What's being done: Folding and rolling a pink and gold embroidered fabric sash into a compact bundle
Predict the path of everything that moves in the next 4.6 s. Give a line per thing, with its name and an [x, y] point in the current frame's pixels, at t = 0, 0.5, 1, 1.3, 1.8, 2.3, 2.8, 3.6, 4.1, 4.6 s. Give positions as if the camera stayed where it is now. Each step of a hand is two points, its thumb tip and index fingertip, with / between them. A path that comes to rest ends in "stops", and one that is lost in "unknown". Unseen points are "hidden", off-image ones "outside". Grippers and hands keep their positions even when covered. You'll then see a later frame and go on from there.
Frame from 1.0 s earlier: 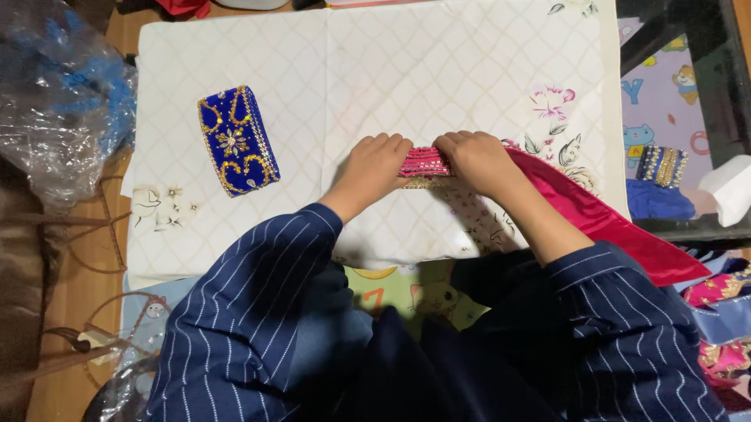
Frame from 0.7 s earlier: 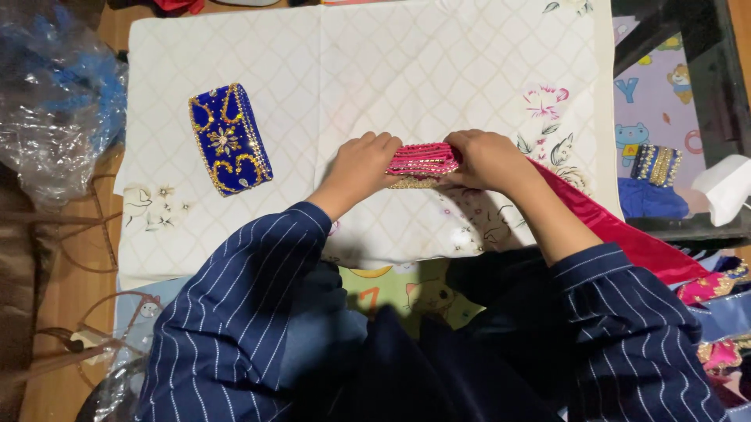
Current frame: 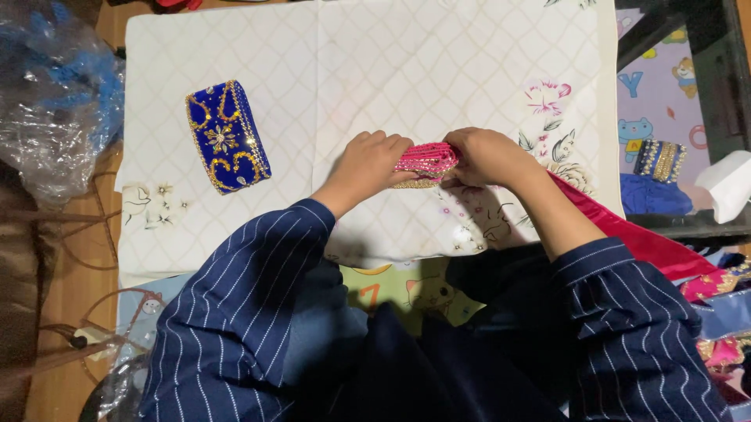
pink and gold embroidered sash: [422, 162] [424, 159] [424, 157] [418, 156] [421, 155] [422, 129] [418, 110] [418, 108] [424, 147] [428, 150]
left hand: [410, 178]/[408, 144] [407, 175]/[409, 139] [406, 172]/[411, 134] [404, 171]/[405, 133] [403, 170]/[407, 134] [420, 146]/[396, 81] [425, 129]/[407, 97] [420, 121]/[395, 123] [405, 172]/[400, 114] [415, 166]/[415, 121]
right hand: [456, 176]/[452, 150] [438, 182]/[450, 146] [441, 179]/[443, 136] [444, 179]/[450, 132] [434, 187]/[438, 136] [438, 159]/[455, 141] [452, 151]/[459, 136] [448, 155]/[461, 125] [452, 168]/[453, 136] [431, 180]/[438, 117]

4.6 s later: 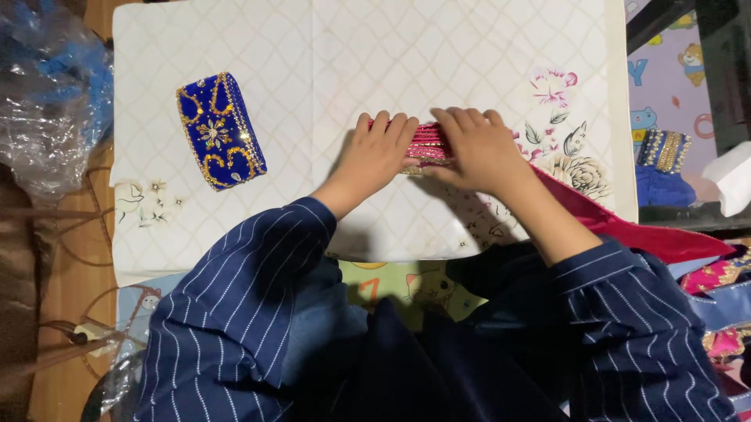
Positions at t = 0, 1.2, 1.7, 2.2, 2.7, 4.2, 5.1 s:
pink and gold embroidered sash: [427, 145] [411, 118] [425, 97] [418, 76] [418, 80] [432, 150] [436, 153]
left hand: [414, 161]/[414, 115] [416, 134]/[384, 67] [446, 157]/[436, 124] [436, 117]/[418, 95] [436, 130]/[426, 126] [409, 170]/[413, 125] [407, 176]/[411, 127]
right hand: [430, 176]/[438, 111] [432, 137]/[441, 111] [451, 120]/[457, 92] [473, 133]/[479, 92] [492, 105]/[478, 110] [452, 182]/[447, 118] [477, 175]/[457, 127]

